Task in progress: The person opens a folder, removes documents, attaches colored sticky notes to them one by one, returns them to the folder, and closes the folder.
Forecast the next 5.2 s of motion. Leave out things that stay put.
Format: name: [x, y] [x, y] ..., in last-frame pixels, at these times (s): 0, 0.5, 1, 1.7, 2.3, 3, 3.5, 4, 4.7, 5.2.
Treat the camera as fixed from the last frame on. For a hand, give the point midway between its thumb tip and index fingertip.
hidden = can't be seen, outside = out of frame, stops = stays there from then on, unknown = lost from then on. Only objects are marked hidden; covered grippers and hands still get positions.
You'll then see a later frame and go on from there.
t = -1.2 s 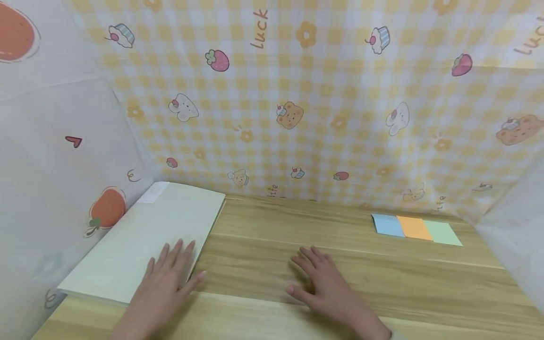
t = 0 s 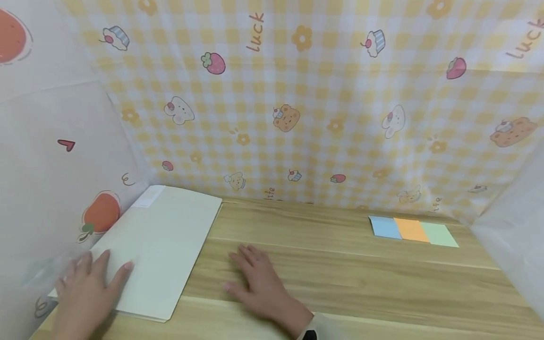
pale green folder: [150, 246] [150, 246] [152, 245] [153, 245] [157, 246] [173, 250] [193, 252] [213, 254] [242, 259] [274, 261]
left hand: [112, 259] [113, 261] [115, 262] [117, 263] [119, 263] [125, 264] [151, 262] [172, 266] [206, 275] [247, 286]
right hand: [222, 270] [194, 268] [171, 271] [154, 296] [157, 299] [172, 305] unknown

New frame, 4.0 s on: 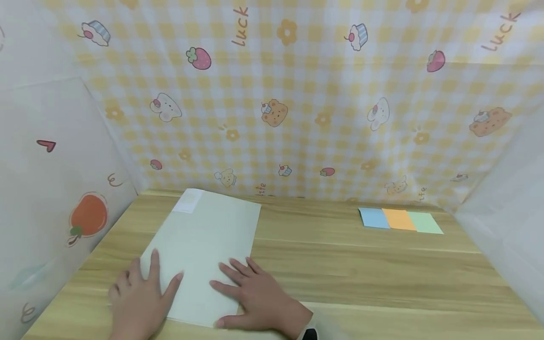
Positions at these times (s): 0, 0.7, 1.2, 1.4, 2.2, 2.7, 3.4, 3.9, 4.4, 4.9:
pale green folder: [204, 250] [233, 253] [264, 254] [271, 253] [300, 255] [299, 257] [299, 256] [299, 248] [285, 242] [255, 239]
left hand: [163, 266] [198, 273] [239, 281] [247, 282] [282, 294] [281, 296] [280, 297] [274, 285] [258, 281] [235, 280]
right hand: [208, 305] [247, 307] [283, 310] [291, 309] [322, 303] [327, 278] [348, 264] [336, 288] stops

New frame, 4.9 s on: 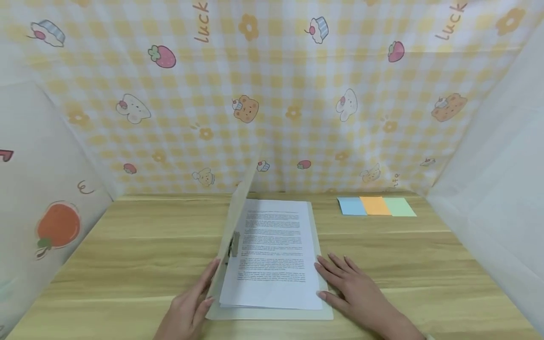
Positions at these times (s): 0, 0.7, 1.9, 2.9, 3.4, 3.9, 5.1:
pale green folder: [232, 236] [209, 244] [203, 250] stops
left hand: [212, 278] [169, 282] [158, 273] [193, 267] stops

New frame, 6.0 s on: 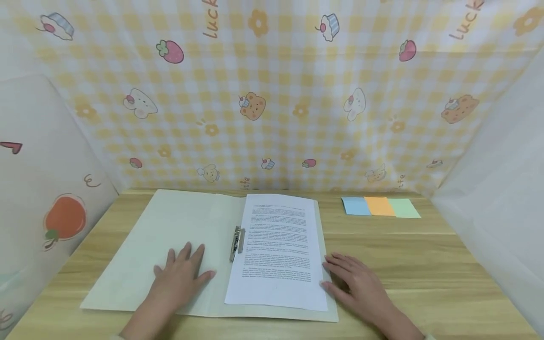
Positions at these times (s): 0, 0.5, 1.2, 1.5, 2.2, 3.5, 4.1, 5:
pale green folder: [215, 248] [213, 242] [212, 244] [213, 244] [212, 244] [214, 247] [208, 239] [199, 218]
left hand: [204, 260] [212, 266] [229, 277] [232, 277] [233, 282] [232, 274] [228, 260] [228, 227]
right hand: [320, 276] [310, 278] [308, 277] unknown

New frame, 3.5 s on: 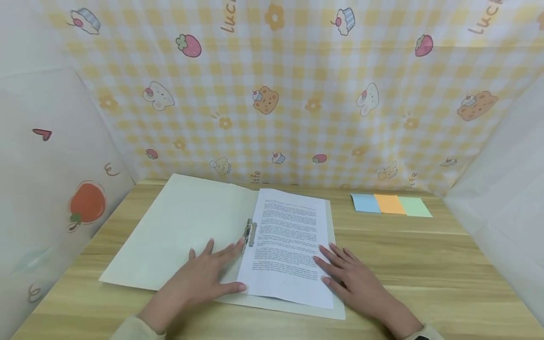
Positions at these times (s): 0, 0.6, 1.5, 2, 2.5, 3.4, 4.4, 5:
pale green folder: [225, 236] [220, 229] [212, 209] [214, 207] [214, 207] [222, 230] [219, 231] [196, 235]
stack of printed white documents: [290, 245] [289, 246] [289, 246] [289, 246] [289, 246] [289, 246] [295, 244] [301, 244]
left hand: [242, 263] [239, 250] [239, 218] [244, 218] [245, 217] [236, 279] [232, 285] [208, 286]
right hand: [316, 271] [316, 271] [317, 270] [318, 270] [318, 271] [304, 277] [282, 283] [291, 283]

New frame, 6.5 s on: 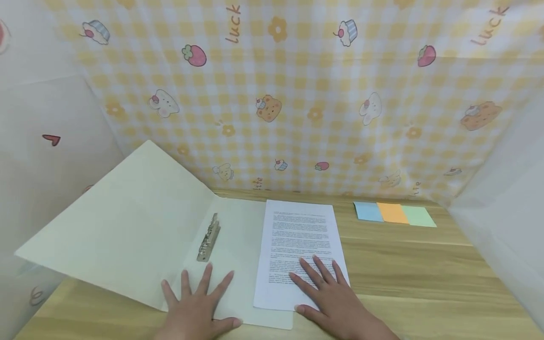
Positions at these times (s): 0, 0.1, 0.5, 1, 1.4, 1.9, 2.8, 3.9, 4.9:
pale green folder: [180, 236] [181, 235] [169, 236] [157, 234] [146, 228] [138, 224] [129, 223] stops
left hand: [233, 299] [231, 298] [216, 288] [204, 281] [192, 272] [183, 266] [174, 265] [269, 255] unknown

